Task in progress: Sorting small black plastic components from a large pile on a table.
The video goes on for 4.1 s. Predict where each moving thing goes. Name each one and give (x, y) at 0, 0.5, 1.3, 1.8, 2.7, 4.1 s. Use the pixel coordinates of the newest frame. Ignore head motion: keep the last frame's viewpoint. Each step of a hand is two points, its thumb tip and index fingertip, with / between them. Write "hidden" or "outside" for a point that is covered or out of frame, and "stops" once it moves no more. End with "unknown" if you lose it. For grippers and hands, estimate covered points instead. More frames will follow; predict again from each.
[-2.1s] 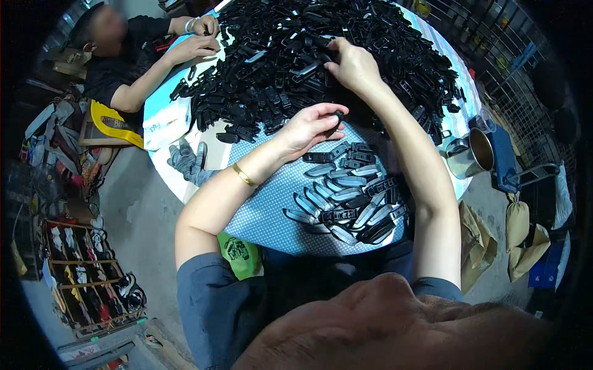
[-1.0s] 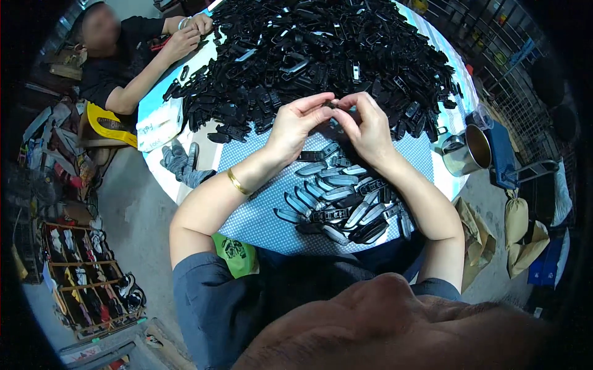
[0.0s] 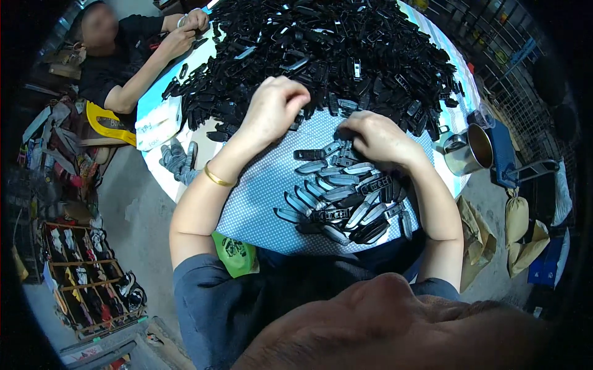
black plastic buckle: hidden hidden (324, 110) (326, 109) (331, 120) hidden
black plastic buckle: hidden hidden hidden hidden (313, 101) (330, 108)
left hand: (298, 97)/(302, 93) (294, 126)/(297, 119) (314, 106)/(322, 101) (324, 117)/(328, 100) (314, 113)/(317, 99) (321, 111)/(326, 97)
right hand: (356, 136)/(346, 121) (326, 117)/(305, 103) (331, 118)/(328, 99) (330, 118)/(332, 100) (335, 132)/(332, 118) (334, 107)/(331, 105)

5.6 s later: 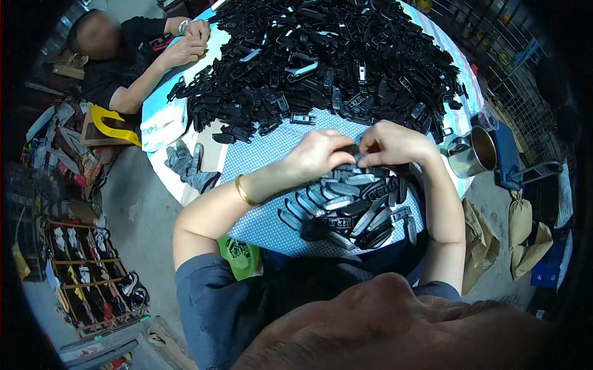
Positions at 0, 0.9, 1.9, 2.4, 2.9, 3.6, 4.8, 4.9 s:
black plastic buckle: (302, 119) (319, 111) (338, 113) (340, 144) stops
left hand: (351, 159)/(352, 145) (331, 121)/(325, 106) (323, 106)/(333, 97) (345, 153)/(345, 136) (301, 118)/(302, 103) (324, 126)/(325, 108) (330, 113)/(331, 94) (331, 113)/(332, 93)
right hand: (362, 166)/(366, 155) (340, 94)/(335, 87) (332, 129)/(336, 118) (358, 120)/(354, 112) (310, 77)/(303, 63) (350, 102)/(347, 88) (342, 121)/(341, 100) (341, 121)/(341, 100)

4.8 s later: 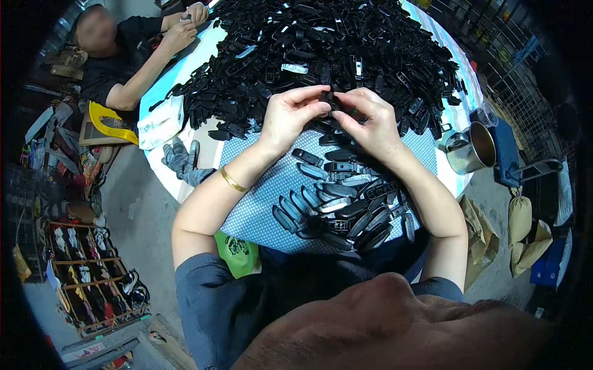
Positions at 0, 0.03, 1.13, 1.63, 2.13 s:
black plastic buckle: (330, 100) (331, 100) (352, 152) hidden hidden
left hand: (326, 108)/(328, 89) (327, 108)/(328, 89) (327, 140)/(328, 130) (340, 141)/(335, 122) (339, 141)/(340, 120)
right hand: (338, 116)/(337, 95) (337, 116)/(337, 95) (366, 168)/(357, 156) (291, 74)/(294, 62) (472, 105)/(477, 94)

